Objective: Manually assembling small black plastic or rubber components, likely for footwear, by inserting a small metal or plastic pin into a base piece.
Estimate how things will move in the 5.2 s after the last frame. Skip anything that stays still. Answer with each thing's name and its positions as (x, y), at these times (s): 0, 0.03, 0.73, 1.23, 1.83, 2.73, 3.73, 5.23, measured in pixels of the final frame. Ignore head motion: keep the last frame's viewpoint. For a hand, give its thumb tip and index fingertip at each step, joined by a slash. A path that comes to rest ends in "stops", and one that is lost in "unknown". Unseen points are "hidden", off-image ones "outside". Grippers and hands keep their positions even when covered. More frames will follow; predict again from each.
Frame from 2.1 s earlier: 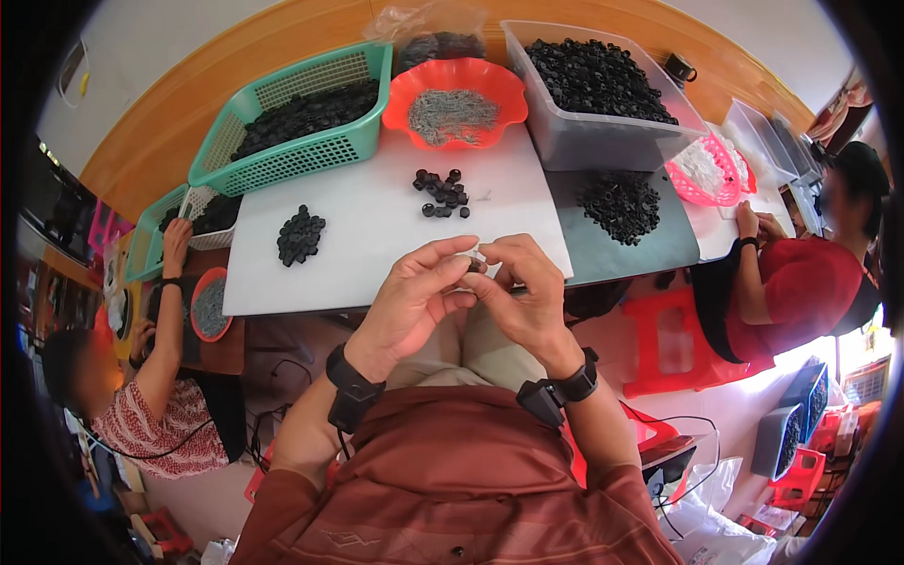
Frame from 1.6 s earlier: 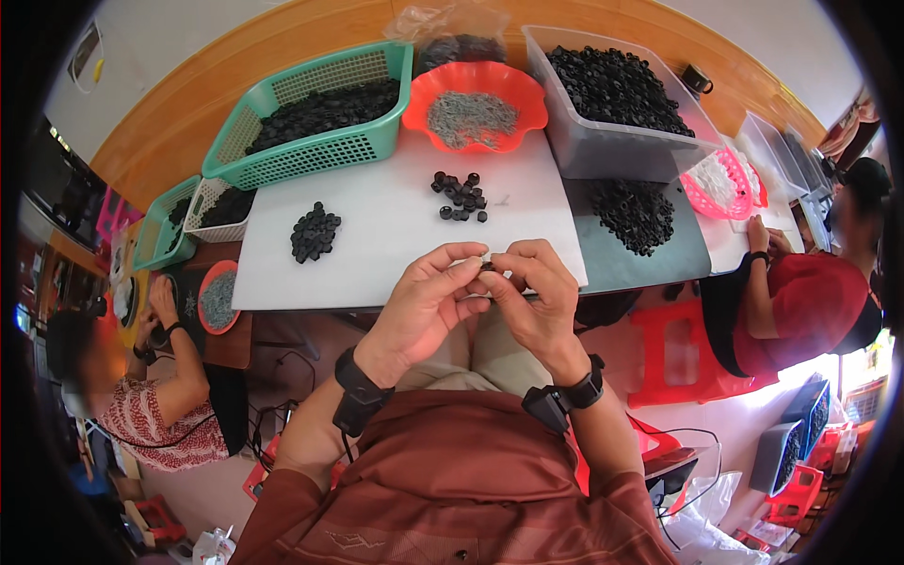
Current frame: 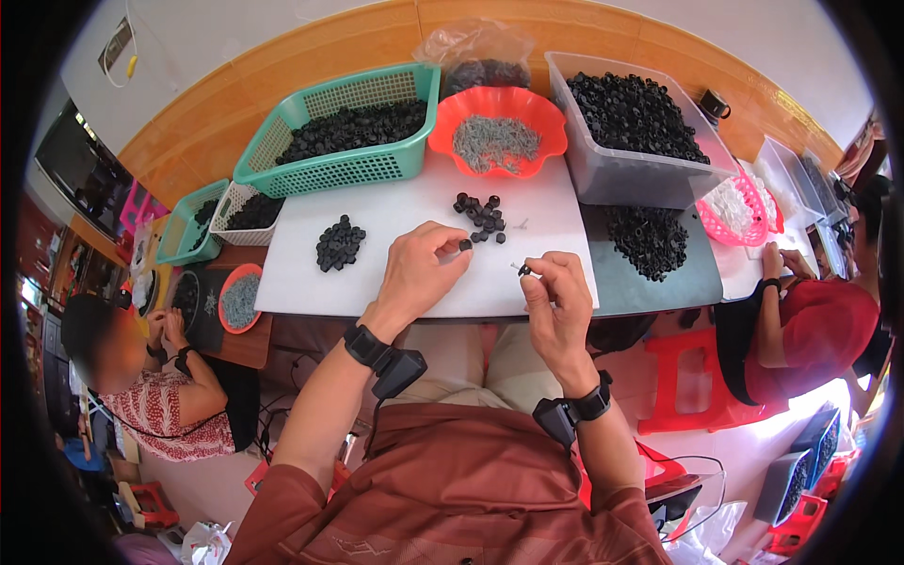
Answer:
black plastic base piece: (524, 270) (524, 270) (512, 272) (503, 274) (492, 279) (496, 283) (498, 286) (503, 291)
black round cap: (465, 244) (466, 246) (475, 265) (476, 270) (482, 276) (488, 281) (494, 285) (502, 290)
small metal pin: (514, 266) (514, 266) (503, 269) (493, 271) hidden hidden hidden hidden
left hand: (462, 253)/(459, 233) (464, 255)/(461, 236) (477, 277)/(479, 260) (462, 269)/(478, 252) (463, 276)/(480, 262) (471, 281)/(484, 270) (479, 284)/(491, 274) (492, 294)/(502, 282)
right hand: (522, 281)/(528, 264) (522, 280)/(528, 264) (511, 283)/(515, 266) (500, 286)/(507, 265) (492, 289)/(496, 271) (495, 293)/(497, 273) (502, 293)/(503, 274) (499, 298)/(508, 282)

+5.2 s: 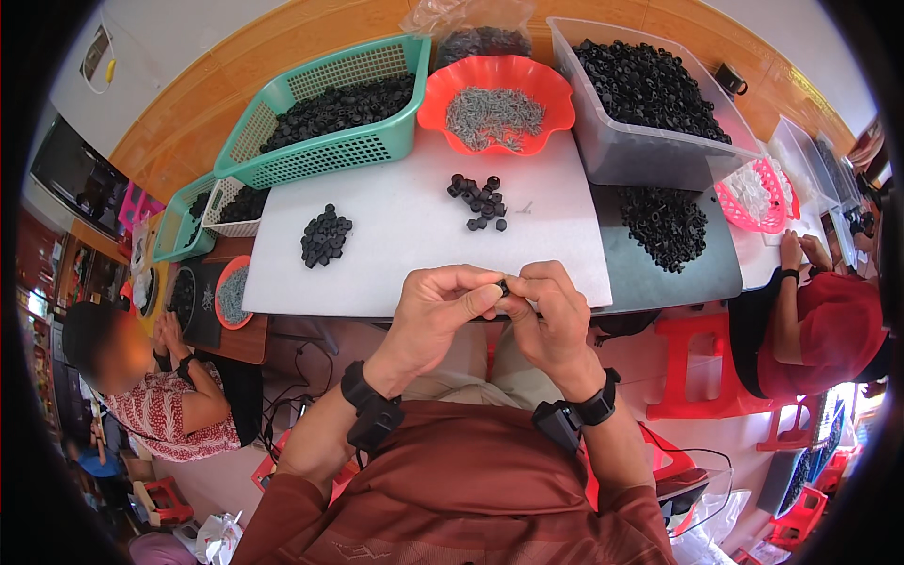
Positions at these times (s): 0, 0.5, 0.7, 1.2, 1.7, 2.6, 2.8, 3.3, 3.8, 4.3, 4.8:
black plastic base piece: (503, 288) (494, 284) (480, 273) (465, 259) (372, 113) hidden hidden hidden hidden hidden hidden
black round cap: (501, 287) (493, 283) (478, 273) (464, 259) (372, 113) hidden hidden hidden hidden hidden hidden
small metal pin: hidden hidden hidden hidden hidden (514, 242) (513, 252) (508, 260) (524, 247) (537, 233) (542, 244)
left hand: (490, 292)/(502, 277) (480, 286)/(490, 274) (470, 275)/(479, 264) (466, 269)/(468, 250) (380, 130)/(365, 102) (498, 258)/(498, 236) (503, 259)/(508, 246) (504, 262)/(503, 253) (508, 256)/(506, 248) (503, 242)/(507, 233) (496, 236)/(501, 220)
right hand: (498, 295)/(508, 278) (502, 299)/(512, 275) (526, 269)/(534, 249) (535, 217)/(533, 204) (534, 219)/(533, 213) (528, 244)/(529, 236) (520, 256)/(522, 248) (522, 274)/(513, 255) (537, 260)/(530, 247) (551, 254)/(545, 237) (551, 255)/(549, 242)

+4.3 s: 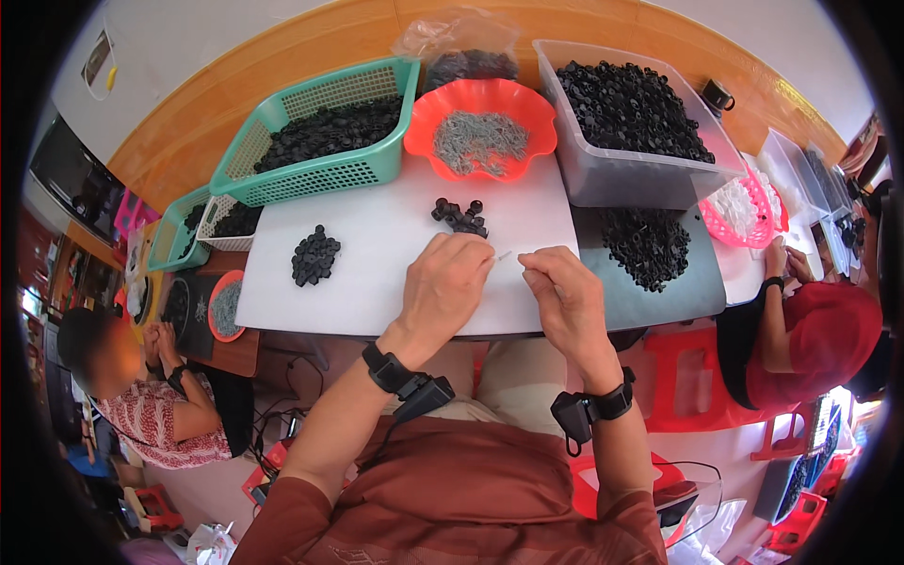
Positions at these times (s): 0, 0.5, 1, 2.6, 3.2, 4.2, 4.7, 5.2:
small metal pin: (518, 256) (524, 266) (521, 275) (495, 298) (495, 291) hidden hidden (515, 284)
black plastic base piece: (486, 252) (490, 257) (494, 261) (496, 301) (496, 297) (496, 298) (513, 293) (524, 286)
left hand: (487, 264)/(490, 255) (480, 257)/(485, 243) (488, 272)/(495, 256) (481, 305)/(488, 294) (478, 293)/(493, 284) (478, 292)/(486, 284) (473, 282)/(475, 271) (438, 228)/(434, 211)
right hand: (533, 276)/(526, 259) (532, 277)/(530, 264) (527, 277)/(527, 267) (497, 314)/(493, 286) (492, 313)/(492, 279) (495, 308)/(498, 289) (508, 302)/(516, 286) (518, 295)/(529, 279)

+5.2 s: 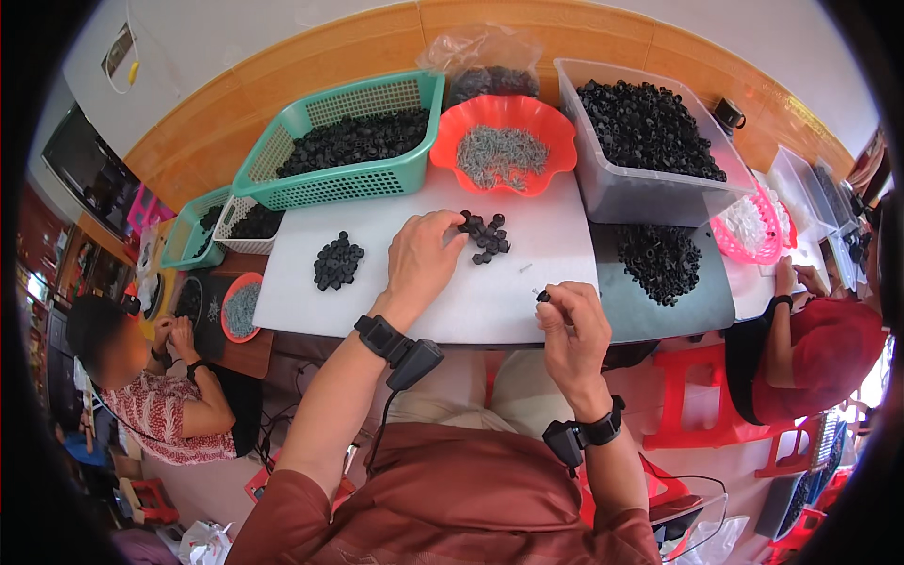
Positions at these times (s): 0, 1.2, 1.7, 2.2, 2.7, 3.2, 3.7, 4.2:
small metal pin: (535, 294) (540, 290) (542, 290) (539, 292) (504, 297) hidden hidden hidden
black plastic base piece: (544, 297) (549, 293) (550, 293) (548, 295) (513, 301) (500, 305) (505, 309) (508, 312)
black round cap: (463, 227) (465, 241) (461, 265) (473, 275) (484, 292) (493, 301) (499, 307) (504, 312)
left hand: (460, 238)/(457, 221) (468, 252)/(465, 233) (466, 275)/(463, 260) (464, 272)/(476, 264) (467, 289)/(479, 277) (472, 299)/(488, 287) (480, 306)/(495, 295) (487, 309)/(501, 300)
right hand: (538, 305)/(548, 289) (545, 303)/(551, 290) (546, 302)/(553, 290) (544, 304)/(549, 290) (511, 311)/(516, 291) (496, 314)/(501, 293) (503, 317)/(506, 295) (507, 320)/(512, 301)

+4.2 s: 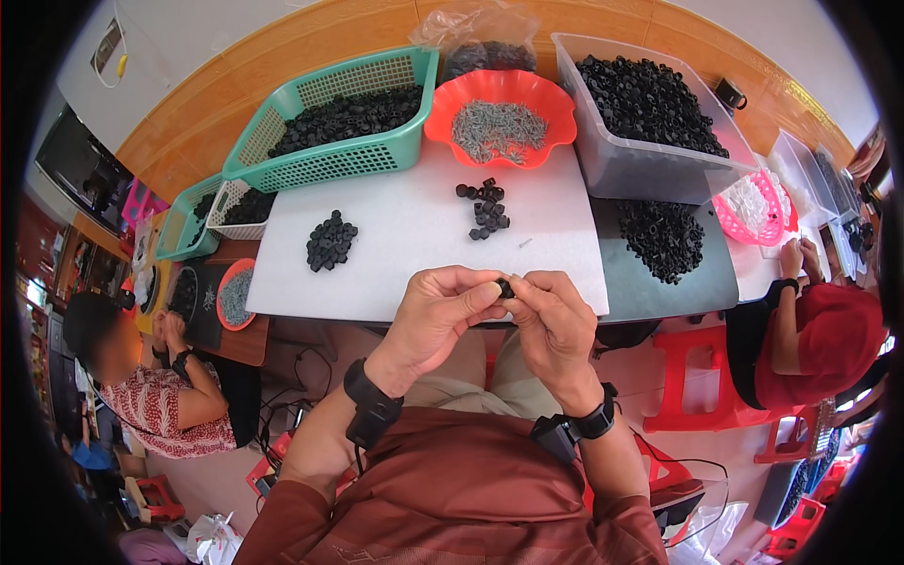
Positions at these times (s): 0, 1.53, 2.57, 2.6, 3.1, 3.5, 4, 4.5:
black plastic base piece: (507, 290) (493, 293) (417, 202) (412, 196) hidden hidden hidden hidden
black round cap: (503, 288) (492, 293) (417, 202) (412, 196) hidden hidden hidden hidden
black round cap: (462, 191) (462, 191) (462, 191) (462, 191) (462, 191) (463, 191) (459, 208) (459, 213)
left hand: (485, 286)/(499, 277) (482, 294)/(492, 284) (422, 213)/(417, 196) (419, 205)/(412, 188) (404, 149)/(399, 128) (458, 203)/(457, 183) (458, 219)/(463, 202) (469, 250)/(475, 226)
right hand: (506, 298)/(511, 277) (525, 296)/(532, 279) (539, 252)/(532, 245) (540, 252)/(532, 245) (540, 244)/(540, 235) stops

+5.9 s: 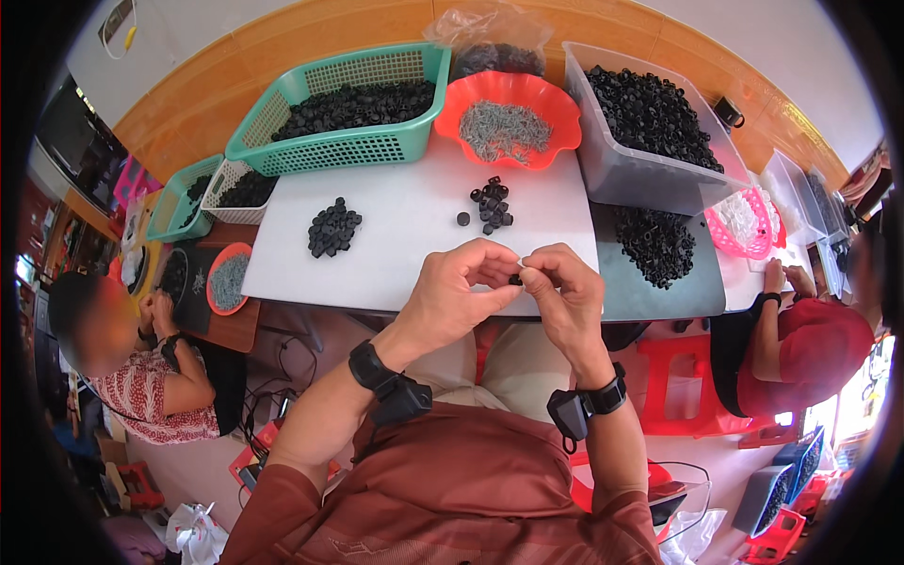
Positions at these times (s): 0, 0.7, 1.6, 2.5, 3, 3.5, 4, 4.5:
black round cap: (463, 219) (463, 219) (463, 219) (463, 219) (463, 219) (463, 219) (460, 223) (472, 240)
left hand: (514, 291)/(512, 261) (510, 292)/(511, 266) (518, 309)/(521, 284) (514, 289)/(522, 270) (501, 276)/(517, 263) (469, 241)/(465, 227) (460, 231)/(464, 217) (461, 243)/(470, 232)
right hand: (521, 272)/(524, 267) (523, 288)/(523, 281) (534, 304)/(527, 288) (519, 304)/(524, 277) (519, 290)/(528, 270) (525, 283)/(534, 265) (530, 282)/(537, 267) (517, 280)/(524, 262)

